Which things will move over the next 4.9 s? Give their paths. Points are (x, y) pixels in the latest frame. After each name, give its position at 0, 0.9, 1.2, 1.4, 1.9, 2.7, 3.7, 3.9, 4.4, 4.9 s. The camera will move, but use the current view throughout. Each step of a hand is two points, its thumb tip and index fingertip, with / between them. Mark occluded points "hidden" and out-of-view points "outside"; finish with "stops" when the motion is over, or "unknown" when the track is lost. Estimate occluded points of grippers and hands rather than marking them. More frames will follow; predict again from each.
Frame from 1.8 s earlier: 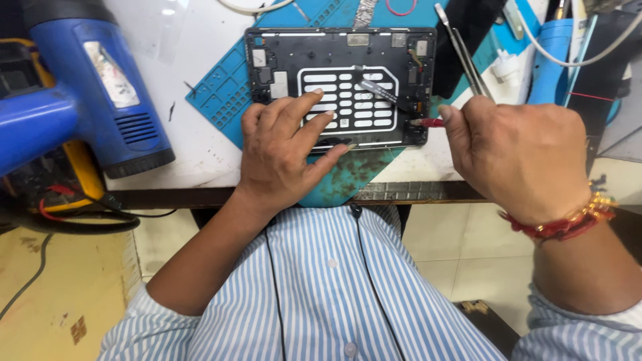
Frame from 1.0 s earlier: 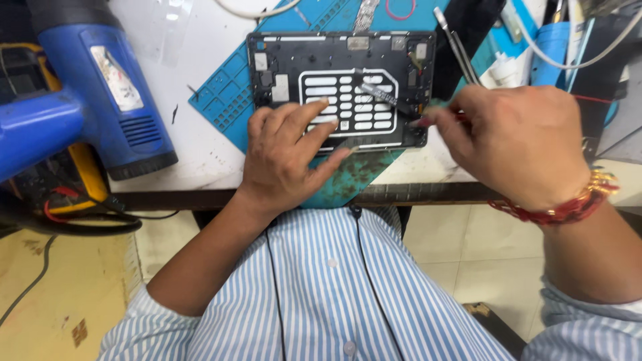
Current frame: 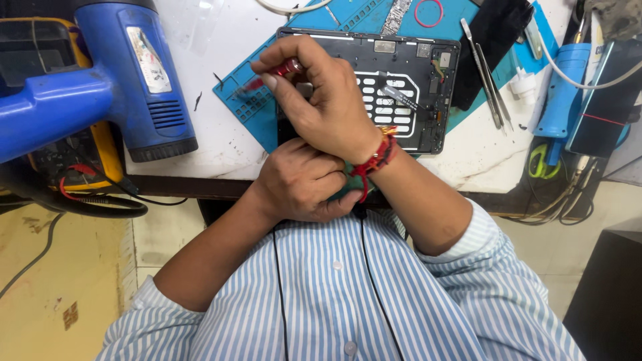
red precision screwdriver: (269, 77) (288, 79) (279, 78) (268, 80) (408, 103) (418, 131) (405, 125) (399, 127) (412, 124) (413, 123)
left hand: (362, 189)/(337, 181) (364, 192)/(336, 181) (362, 190)/(336, 182) (361, 191)/(336, 183) (354, 143)/(343, 107) (348, 143)/(330, 91) (361, 152)/(340, 114) (362, 156)/(344, 115) (358, 149)/(340, 111) (356, 145)/(342, 114)
right hand: (270, 78)/(269, 59) (291, 74)/(287, 57) (280, 72)/(279, 53) (272, 78)/(269, 59) (411, 103)/(431, 82) (418, 140)/(449, 120) (405, 130)/(431, 108) (398, 133)/(423, 109) (416, 129)/(443, 109) (419, 126)/(446, 106)

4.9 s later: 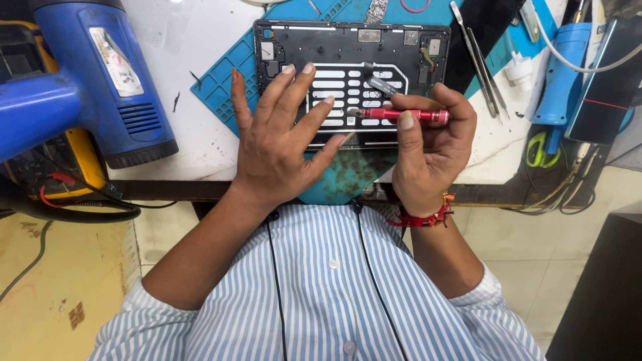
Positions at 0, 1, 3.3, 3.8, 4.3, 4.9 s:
red precision screwdriver: (401, 114) (360, 141) hidden (393, 77) (379, 103) (377, 123)
left hand: (344, 138)/(328, 106) (332, 136)/(322, 132) (342, 141)/(314, 100) (342, 141)/(317, 101) (337, 133)/(321, 107) (330, 131)/(322, 127)
right hand: (408, 117)/(435, 95) (361, 149)/(377, 122) unknown

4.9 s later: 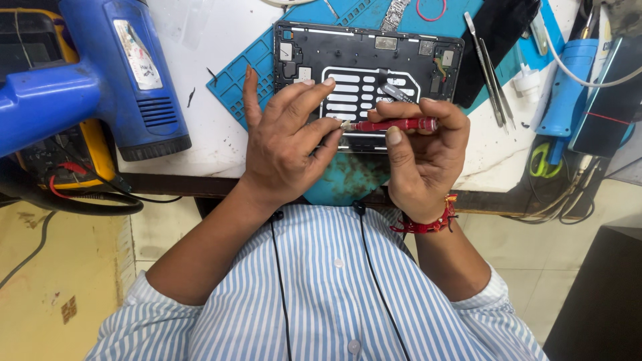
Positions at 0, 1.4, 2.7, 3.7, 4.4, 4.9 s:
red precision screwdriver: (391, 125) (480, 101) (488, 61) (490, 49) (406, 85) (395, 121)
black opened tablet chassis: (364, 89) (364, 89) (363, 89) (367, 94) (389, 77) (387, 84)
left hand: (342, 132)/(334, 128) (364, 153)/(333, 89) (337, 161)/(277, 86) (333, 162)/(283, 94) (348, 147)/(319, 76) (339, 139)/(334, 122)
right hand: (392, 132)/(420, 109) (477, 107)/(524, 90) (484, 66)/(514, 68) (466, 50)/(486, 54) (406, 91)/(432, 72) (412, 116)/(438, 94)

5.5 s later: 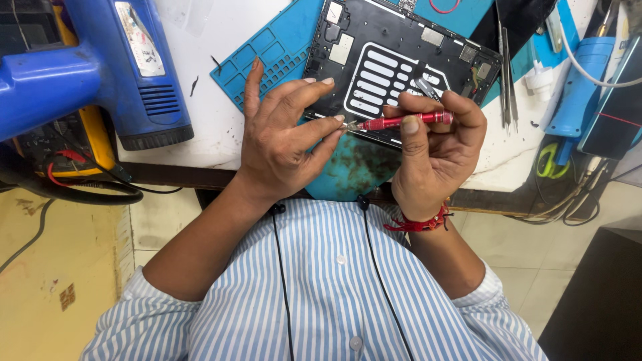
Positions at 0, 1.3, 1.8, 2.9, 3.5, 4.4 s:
red precision screwdriver: (399, 121) (334, 104) (395, 122) (472, 160) (502, 156) (353, 26)
left hand: (343, 133)/(338, 127) (347, 132)/(281, 46) (351, 142)/(292, 49) (355, 142)/(299, 49) (355, 140)/(300, 48) (355, 144)/(283, 45)
right hand: (410, 122)/(443, 102) (338, 105)/(338, 82) (395, 124)/(409, 98) (476, 162)/(504, 144) (505, 154)/(538, 145) (348, 27)/outside

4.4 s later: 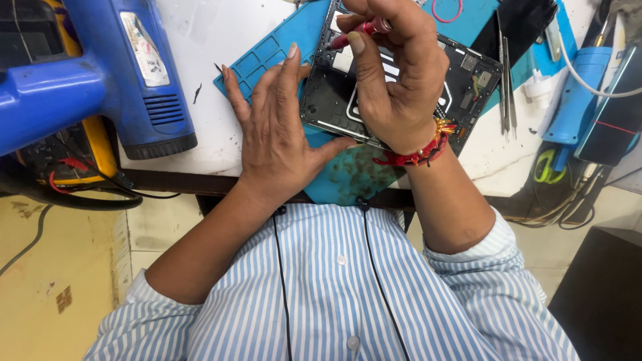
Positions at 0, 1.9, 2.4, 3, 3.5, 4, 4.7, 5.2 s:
red precision screwdriver: (357, 34) hidden (427, 101) (411, 125) (391, 129) (345, 57) (335, 61) (365, 59)
black opened tablet chassis: (399, 77) (390, 93) (402, 89) (404, 92) (398, 87) (392, 83) (391, 82) (388, 88)
left hand: (357, 148)/(287, 51) (360, 144)/(299, 53) (372, 169)/(356, 89) (354, 139)/(343, 123) (344, 132)/(335, 129) (345, 128)/(280, 52) stops

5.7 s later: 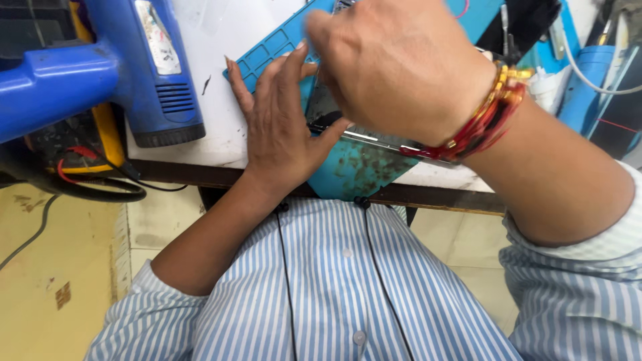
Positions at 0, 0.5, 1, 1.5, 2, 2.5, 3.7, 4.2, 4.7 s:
red precision screwdriver: (410, 53) (444, 51) (428, 117) (425, 124) (413, 129) (377, 35) hidden hidden hidden
black opened tablet chassis: (399, 84) (406, 89) (410, 90) (413, 87) (409, 86) (406, 81) (397, 84) (398, 86) (402, 86)
left hand: (353, 124)/(299, 47) (357, 128)/(315, 57) (376, 157)/(367, 112) (364, 143)/(357, 133) (357, 135)/(348, 133) (358, 125)/(313, 54) (354, 125)/(307, 52) (354, 124)/(310, 52) (354, 127)/(315, 56)
right hand: (334, 66)/(360, 57) (424, 57)/(437, 33) (426, 120)/(450, 101) (436, 121)/(457, 100) (415, 131)/(447, 108) (383, 36)/(402, 0) unknown

